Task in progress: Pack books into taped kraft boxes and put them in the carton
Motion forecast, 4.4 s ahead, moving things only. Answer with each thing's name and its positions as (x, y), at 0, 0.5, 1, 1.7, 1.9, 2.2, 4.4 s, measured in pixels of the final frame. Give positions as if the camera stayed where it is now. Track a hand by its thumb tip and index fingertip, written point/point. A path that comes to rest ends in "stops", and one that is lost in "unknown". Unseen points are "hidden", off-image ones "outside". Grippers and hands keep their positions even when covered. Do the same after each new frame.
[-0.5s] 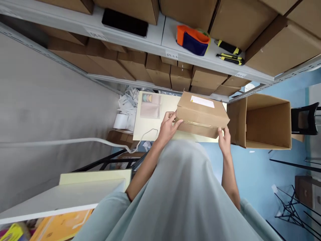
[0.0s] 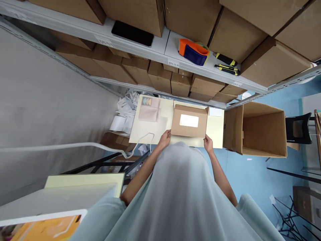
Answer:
small kraft box with white label: (189, 122) (191, 121) (192, 123) (194, 122) (193, 125) stops
left hand: (171, 133)/(173, 130) (173, 116)/(173, 113) (175, 129)/(170, 123) (174, 126)/(175, 125) (174, 129)/(174, 134) (178, 141)/(177, 132) (143, 110)/(141, 113)

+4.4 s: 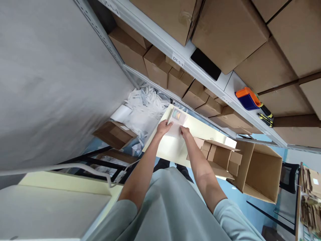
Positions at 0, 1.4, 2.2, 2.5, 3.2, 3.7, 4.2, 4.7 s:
small kraft box with white label: (217, 159) (217, 159) (217, 159) (217, 159) (217, 159) (217, 159) (217, 159) (228, 161)
pale pink wrapped book: (176, 123) (268, 188) (282, 228) (288, 219) (226, 166) (232, 168) (234, 170) (243, 179)
left hand: (173, 123)/(169, 125) (235, 172)/(223, 153) (244, 175)/(235, 166) (244, 171)/(240, 166) (209, 151)/(210, 152) (210, 151)/(212, 152) (210, 155)/(211, 156) (199, 153)/(196, 154)
right hand: (179, 123)/(178, 125) (253, 174)/(246, 168) (250, 183)/(243, 176) (253, 175)/(245, 168) (221, 156)/(216, 154) (225, 155)/(220, 153) (223, 156)/(219, 155) (240, 162)/(236, 160)

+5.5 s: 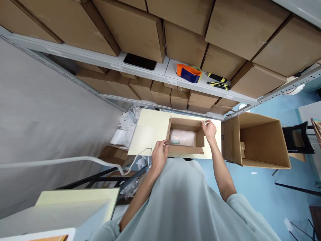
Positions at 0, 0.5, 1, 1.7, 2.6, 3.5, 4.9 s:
small kraft box with white label: (186, 137) (184, 137) (185, 135) (184, 138) (185, 134) (185, 136) (180, 142)
left hand: (167, 145)/(168, 141) (176, 145)/(174, 139) (176, 146)/(172, 136) (171, 136)/(172, 133) (168, 132)/(169, 131) (169, 132)/(170, 131) (172, 107)/(176, 103)
right hand: (202, 121)/(205, 123) (204, 125)/(200, 127) (203, 130)/(203, 127) (198, 138)/(199, 137) (200, 136)/(197, 135) (200, 136)/(198, 135) (190, 81)/(190, 77)

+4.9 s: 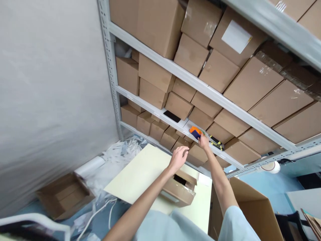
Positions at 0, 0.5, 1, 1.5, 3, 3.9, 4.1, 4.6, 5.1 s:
small kraft box with white label: (180, 187) (180, 187) (180, 187) (180, 187) (180, 187) (180, 187) (180, 187) (180, 187) (177, 172)
orange and blue tape dispenser: (197, 133) (194, 155) (190, 169) (188, 174) (180, 193) (190, 174) (188, 177) stops
left hand: (186, 152)/(189, 150) (186, 167)/(185, 164) (179, 176)/(181, 174) (169, 170)/(172, 159) (166, 183)/(166, 185) (164, 166)/(161, 173) (164, 167)/(161, 173) (165, 173)/(161, 177) (171, 181)/(170, 170)
right hand: (200, 138)/(200, 135) (189, 166)/(190, 164) (181, 182)/(181, 179) (187, 181)/(188, 183) (180, 204)/(187, 205) (191, 177)/(196, 184) (189, 181)/(193, 187) (185, 181)/(191, 189) (185, 183)/(191, 192)

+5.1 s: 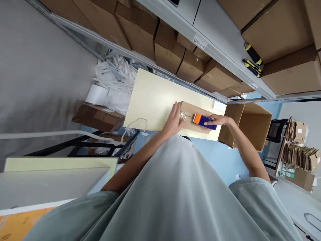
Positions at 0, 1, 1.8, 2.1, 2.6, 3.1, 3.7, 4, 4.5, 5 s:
small kraft box with white label: (193, 117) (195, 118) (195, 118) (195, 118) (196, 119) (196, 119) (200, 118) (195, 117) (190, 117) (190, 117)
orange and blue tape dispenser: (205, 121) (226, 127) (213, 124) (212, 131) (223, 116) (231, 36) (227, 36) stops
left hand: (185, 119)/(181, 106) (192, 126)/(187, 109) (194, 126)/(186, 109) (194, 128)/(186, 109) (217, 130)/(220, 117) (229, 81)/(232, 62) (194, 110)/(192, 98) (203, 130)/(202, 120) (188, 116)/(179, 111) (183, 112)/(180, 113)
right hand: (204, 126)/(209, 129) (227, 132)/(225, 133) (210, 128)/(211, 128) (211, 133)/(211, 133) (221, 120)/(223, 119) (232, 48)/(234, 42) (229, 80)/(232, 67) (204, 128)/(205, 120) (205, 122)/(209, 117) (210, 121)/(208, 117)

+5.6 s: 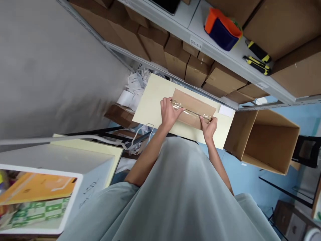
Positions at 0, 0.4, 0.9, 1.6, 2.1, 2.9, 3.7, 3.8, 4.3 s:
small kraft box with white label: (193, 110) (184, 104) (177, 105) (169, 101) stops
orange and blue tape dispenser: (223, 30) (223, 30) (223, 30) (221, 28) (196, 109) (203, 135) (201, 141) (198, 140) (204, 129)
left hand: (183, 108)/(174, 98) (161, 103)/(160, 98) (149, 101)/(151, 98) (156, 88)/(162, 83) (189, 124)/(190, 120) (193, 145)/(190, 137) (187, 148)/(191, 145) (185, 145)/(188, 143) (166, 130)/(167, 130)
right hand: (201, 116)/(208, 118) (189, 120)/(192, 122) (180, 126)/(179, 125) (220, 39)/(227, 33) (194, 117)/(193, 115) (202, 145)/(201, 140) (203, 146)/(201, 144) (201, 146)/(200, 143) (205, 135)/(209, 132)

